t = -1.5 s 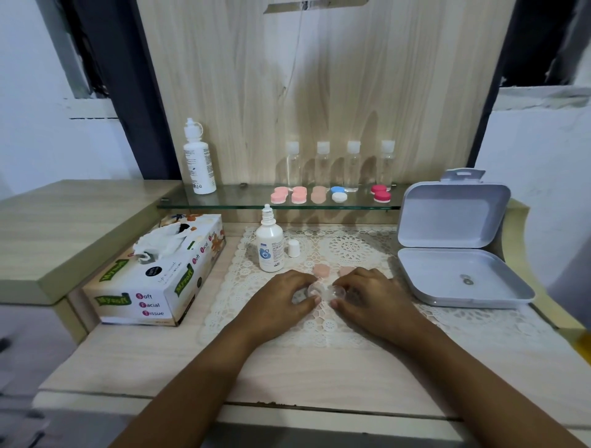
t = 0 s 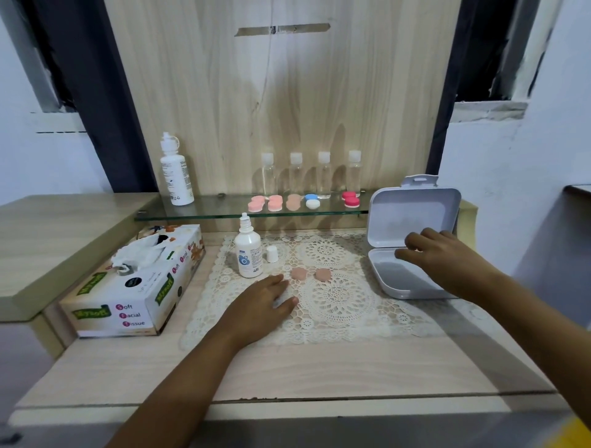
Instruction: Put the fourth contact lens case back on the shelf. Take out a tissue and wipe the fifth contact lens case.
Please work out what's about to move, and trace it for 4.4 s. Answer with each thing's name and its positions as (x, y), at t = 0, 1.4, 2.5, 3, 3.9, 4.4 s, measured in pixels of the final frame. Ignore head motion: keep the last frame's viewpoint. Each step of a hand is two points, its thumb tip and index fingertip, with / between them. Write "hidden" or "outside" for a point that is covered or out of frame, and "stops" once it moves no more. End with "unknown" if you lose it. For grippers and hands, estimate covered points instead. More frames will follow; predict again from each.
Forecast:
white tissue: (140, 251) (140, 251) (140, 233) (180, 206) (304, 284) (304, 288)
left hand: (296, 294)/(290, 273) (252, 239)/(259, 232) (122, 211)/(126, 211) (166, 195)/(178, 198) (297, 291)/(302, 286) (297, 304)/(303, 294)
right hand: (448, 273)/(410, 257) (316, 299)/(315, 286) (316, 304)/(313, 291) (315, 302)/(312, 290) stops

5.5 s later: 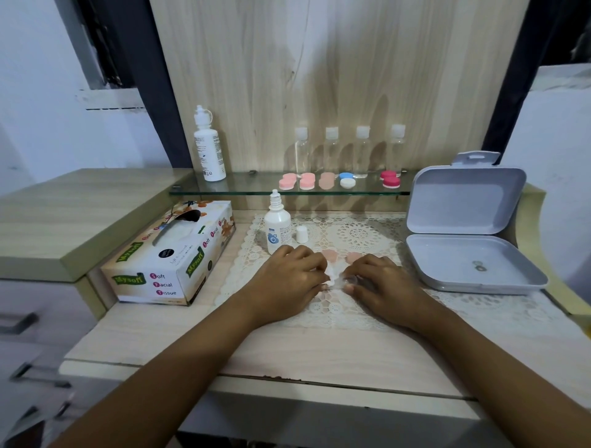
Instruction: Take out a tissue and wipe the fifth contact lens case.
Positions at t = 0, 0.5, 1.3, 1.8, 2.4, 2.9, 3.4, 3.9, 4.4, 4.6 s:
white tissue: (331, 273) (331, 274) (319, 264) (331, 270) (371, 294) (357, 301) stops
left hand: (323, 284)/(319, 283) (325, 285)/(327, 282) (319, 269)/(320, 260) (335, 266)/(330, 265) (333, 280)/(328, 268) (333, 282)/(330, 275) stops
right hand: (343, 284)/(340, 276) (344, 285)/(339, 277) (341, 284)/(340, 263) (339, 264)/(343, 264) (352, 267)/(349, 263) (351, 284)/(341, 285) (348, 287)/(343, 284) (351, 286)/(353, 289) (350, 285)/(349, 288) (350, 285)/(347, 280)

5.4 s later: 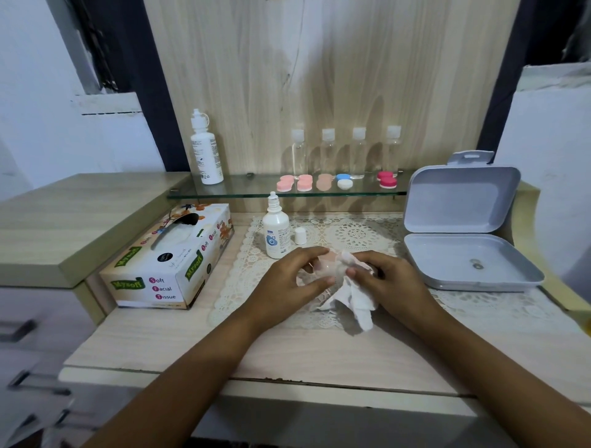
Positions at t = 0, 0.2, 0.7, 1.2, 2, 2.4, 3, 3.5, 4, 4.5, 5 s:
white tissue: (354, 290) (354, 290) (358, 280) (349, 277) (334, 276) (335, 279) (349, 270) (349, 278) (346, 293) (348, 294) (360, 282)
clear contact lens case: (328, 268) (330, 272) (330, 270) (327, 269) (322, 279) (322, 279) (326, 270) (325, 267) (329, 267) (331, 273) (328, 272)
left hand: (334, 278)/(332, 254) (332, 282)/(331, 256) (330, 281)/(327, 260) (329, 279)/(327, 257) (329, 288)/(331, 266) (329, 282)/(331, 264) (330, 280)/(328, 258) (328, 277)/(330, 251) (329, 276)/(331, 250) (329, 278)/(335, 264) (316, 274)/(319, 257)
right hand: (347, 267)/(340, 259) (349, 266)/(340, 262) (369, 266)/(354, 253) (364, 279)/(343, 264) (331, 292)/(320, 274) (335, 289)/(323, 271) (351, 286)/(335, 265) (362, 275)/(341, 258) (347, 273)/(341, 262) (345, 278)/(342, 271) (360, 275)/(354, 267)

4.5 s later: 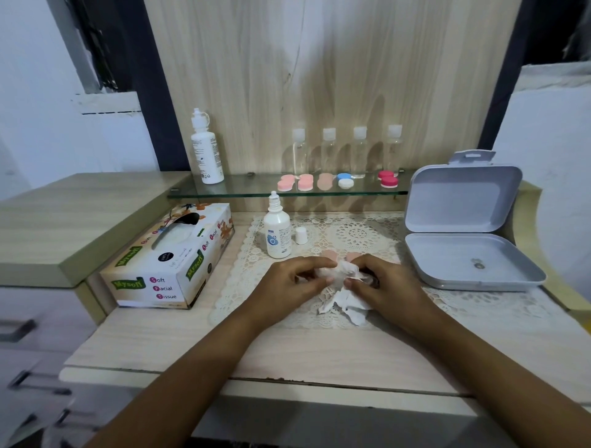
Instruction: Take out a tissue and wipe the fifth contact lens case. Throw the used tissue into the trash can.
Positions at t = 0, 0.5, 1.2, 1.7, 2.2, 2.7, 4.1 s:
white tissue: (349, 294) (361, 281) (362, 272) (358, 265) (212, 300) (24, 389) outside
left hand: (330, 278)/(336, 264) (317, 273)/(320, 257) (323, 274)/(319, 248) (292, 283)/(286, 246) (154, 340)/(156, 296) outside outside
right hand: (346, 278)/(344, 270) (362, 275)/(355, 267) (370, 271)/(357, 256) (345, 257)/(343, 255) (200, 297)/(193, 290) (13, 388)/(15, 381) outside

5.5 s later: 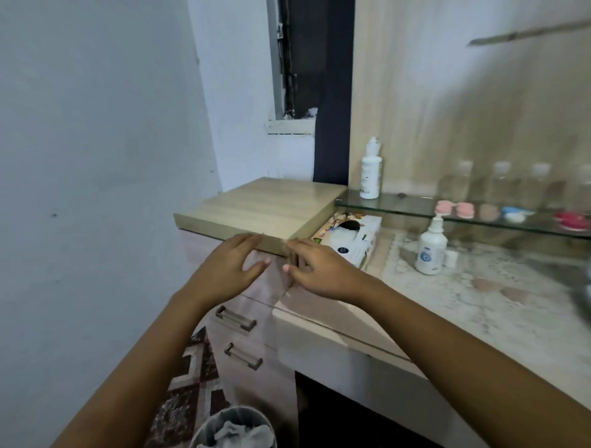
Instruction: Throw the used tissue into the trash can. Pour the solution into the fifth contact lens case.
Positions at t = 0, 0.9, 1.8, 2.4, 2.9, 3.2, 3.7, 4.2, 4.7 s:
small white solution bottle with blue label: (431, 249) (431, 249) (440, 241) (438, 245) (438, 272) (440, 273) (444, 274) (445, 274) (452, 271)
left hand: (273, 260)/(265, 232) (490, 292)/(482, 264) (456, 246)/(439, 227) (456, 257)/(442, 234) (441, 282)/(448, 253) (430, 283)/(446, 258) (430, 277)/(452, 259) (427, 279)/(450, 260) (434, 277)/(454, 255)
right hand: (284, 263)/(283, 236) (522, 294)/(520, 268) (504, 305)/(502, 292) stops

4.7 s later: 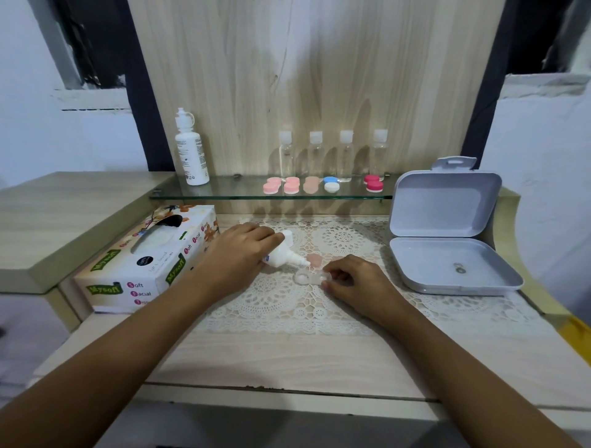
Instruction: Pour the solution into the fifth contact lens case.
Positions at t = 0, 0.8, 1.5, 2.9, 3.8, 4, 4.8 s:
small white solution bottle with blue label: (280, 254) (296, 257) (296, 257) (266, 229) stops
peach lens case cap: (314, 260) (314, 260) (314, 260) (314, 260) (304, 263) (303, 270) (302, 277)
left hand: (261, 266)/(276, 238) (278, 259)/(295, 241) (276, 259)/(295, 241) (310, 240)/(305, 222) (307, 262)/(305, 256) (308, 269)/(307, 266) (309, 281)/(317, 265)

